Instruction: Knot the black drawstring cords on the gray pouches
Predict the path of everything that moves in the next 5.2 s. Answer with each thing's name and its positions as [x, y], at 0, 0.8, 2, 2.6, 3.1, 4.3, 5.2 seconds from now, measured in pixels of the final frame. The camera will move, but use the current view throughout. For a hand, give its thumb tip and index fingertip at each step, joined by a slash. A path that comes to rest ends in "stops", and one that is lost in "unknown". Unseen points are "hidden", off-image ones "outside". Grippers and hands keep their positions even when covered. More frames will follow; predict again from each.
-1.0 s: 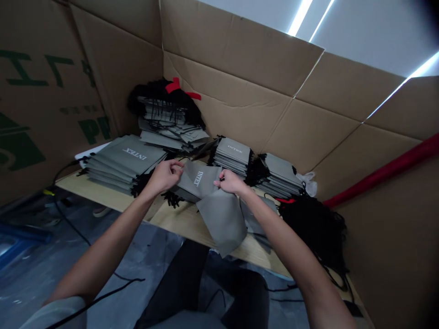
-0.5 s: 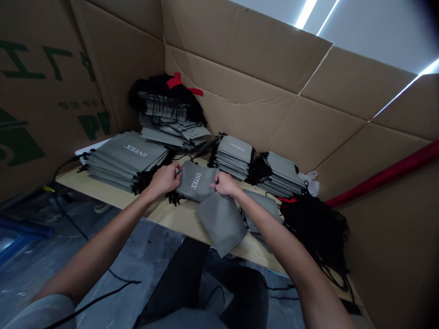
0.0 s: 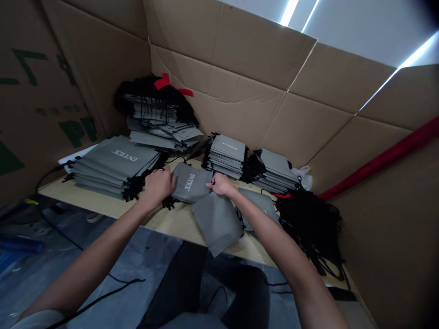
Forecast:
gray INTEX drawstring pouch: [191, 184] [210, 179] stops
gray INTEX drawstring pouch: [217, 222] [276, 272] [284, 213] [261, 190] [260, 189] [260, 182] [259, 185]
gray INTEX drawstring pouch: [260, 207] [254, 206] [251, 180] [248, 172] [246, 179] [243, 176] [235, 171]
left hand: [177, 175]/[170, 172] [212, 190]/[211, 178] [260, 156]/[258, 159] [245, 161]/[256, 156] [258, 158]/[265, 159] [263, 156]/[266, 154] [260, 160]/[258, 167]
right hand: [207, 185]/[210, 182] [249, 222]/[253, 221] [271, 173]/[272, 173] [256, 162]/[257, 162] [257, 159]/[264, 156] [262, 156]/[270, 153] [266, 153]/[273, 153]

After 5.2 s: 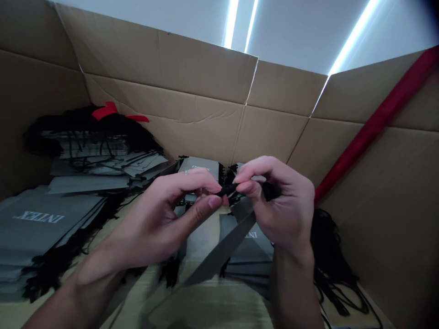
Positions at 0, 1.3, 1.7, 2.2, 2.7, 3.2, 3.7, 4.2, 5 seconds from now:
gray INTEX drawstring pouch: [223, 249] [245, 272] [263, 284] [265, 267] [218, 242] [214, 250] [213, 253] [211, 270] [229, 268]
gray INTEX drawstring pouch: [175, 239] [174, 271] [167, 269] [173, 274] [170, 254] [161, 260] [163, 265] [173, 274] [205, 243]
left hand: [220, 200]/[221, 211] [220, 200]/[214, 219] [221, 214]/[222, 234] [214, 182]/[211, 203] [215, 185]/[203, 210] [214, 184]/[205, 210] [222, 188]/[213, 216] [224, 195]/[219, 219] [216, 190]/[217, 212]
right hand: [227, 187]/[235, 186] [213, 220]/[219, 197] [231, 219]/[227, 200] [257, 168]/[252, 181] [223, 189]/[244, 178] [223, 182]/[238, 173] [218, 192]/[221, 190] [222, 192]/[224, 198] [204, 193]/[222, 187]

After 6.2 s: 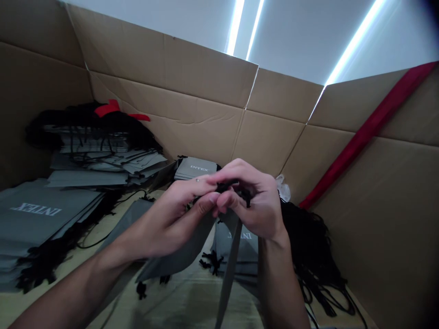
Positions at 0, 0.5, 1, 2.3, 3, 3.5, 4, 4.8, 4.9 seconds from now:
gray INTEX drawstring pouch: [230, 265] [239, 270] [241, 270] [233, 266] [266, 265] [240, 262] [234, 257] [239, 259] [240, 262]
gray INTEX drawstring pouch: [177, 256] [158, 270] [189, 179] [199, 243] [202, 277] [199, 262] [194, 270] [202, 261] [201, 263]
left hand: [221, 196]/[224, 214] [222, 209]/[214, 230] [157, 136]/[167, 141] [220, 194]/[221, 210] [216, 205]/[205, 229] [224, 195]/[219, 212] [224, 195]/[215, 217] [220, 209]/[212, 229] [219, 207]/[205, 229]
right hand: [210, 200]/[209, 181] [219, 199]/[219, 198] [215, 209]/[209, 180] [205, 207]/[211, 194] [224, 211]/[222, 180] [213, 185]/[219, 190] [217, 177]/[224, 188] [211, 202]/[220, 196] [213, 202]/[220, 193]

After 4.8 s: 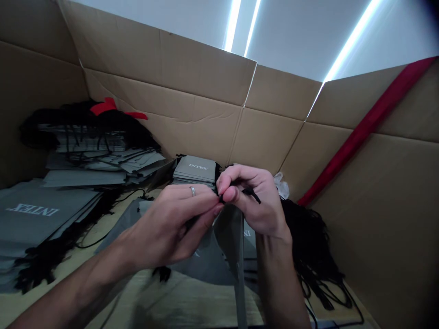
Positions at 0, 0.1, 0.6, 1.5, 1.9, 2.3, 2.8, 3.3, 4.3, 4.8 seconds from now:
gray INTEX drawstring pouch: [237, 256] [238, 259] [234, 259] [239, 261] [226, 256] [231, 262] [234, 257] [236, 262] [245, 253] [244, 257]
gray INTEX drawstring pouch: [200, 259] [199, 261] [189, 256] [194, 250] [192, 243] [197, 251] [194, 255] [195, 252] [206, 252] [205, 253]
left hand: [218, 207]/[210, 227] [217, 205]/[204, 227] [218, 196]/[214, 201] [214, 193]/[215, 195] [217, 198]/[218, 207] [215, 194]/[215, 198] [214, 195]/[213, 205] [216, 196]/[209, 214] [221, 192]/[224, 192] [211, 189]/[225, 202]
right hand: [209, 200]/[218, 194] [210, 199]/[218, 191] [210, 187]/[217, 185] [211, 190]/[219, 183] [218, 183]/[225, 193] [213, 191]/[225, 187] [222, 176]/[229, 187] [204, 199]/[217, 191] [213, 198]/[225, 185] [220, 194]/[228, 190]

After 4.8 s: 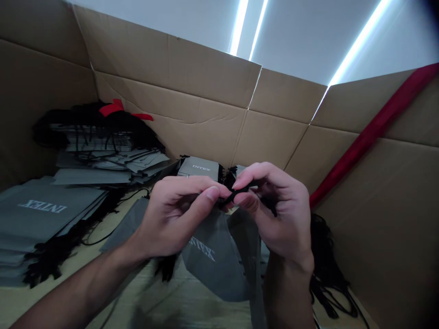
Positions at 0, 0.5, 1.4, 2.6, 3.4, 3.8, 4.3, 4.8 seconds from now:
gray INTEX drawstring pouch: [251, 259] [231, 280] [198, 280] [176, 284] [187, 274] [200, 275] [228, 256] [226, 253]
gray INTEX drawstring pouch: [213, 253] [200, 253] [177, 243] [178, 239] [181, 235] [180, 241] [186, 257] [181, 260]
left hand: [218, 190]/[231, 203] [212, 156]/[203, 197] [202, 155]/[188, 166] [177, 150]/[170, 157] [171, 152]/[171, 159] [187, 143]/[179, 158] [218, 183]/[219, 178] [219, 187]/[223, 181]
right hand: [227, 196]/[235, 192] [201, 201]/[202, 195] [175, 212]/[202, 208] [160, 215]/[199, 223] [184, 196]/[195, 215] [185, 194]/[192, 208] [220, 179]/[224, 182] [225, 180]/[226, 180]

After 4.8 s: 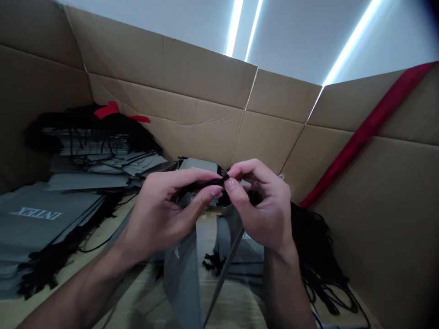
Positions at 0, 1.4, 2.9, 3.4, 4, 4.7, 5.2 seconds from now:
gray INTEX drawstring pouch: [228, 256] [219, 261] [227, 244] [230, 247] [245, 248] [232, 263] [209, 252]
gray INTEX drawstring pouch: [184, 265] [191, 271] [199, 275] [207, 274] [210, 272] [166, 270] [175, 260]
left hand: [219, 189]/[224, 183] [217, 187]/[220, 182] [220, 192]/[225, 189] [221, 190]/[224, 190] [223, 187]/[218, 199] [219, 183]/[212, 196] [222, 183]/[216, 192]
right hand: [225, 182]/[226, 182] [222, 176]/[222, 186] [225, 175]/[227, 188] [225, 172]/[228, 184] [219, 189]/[227, 172] [292, 157]/[253, 163] [279, 172]/[250, 165]

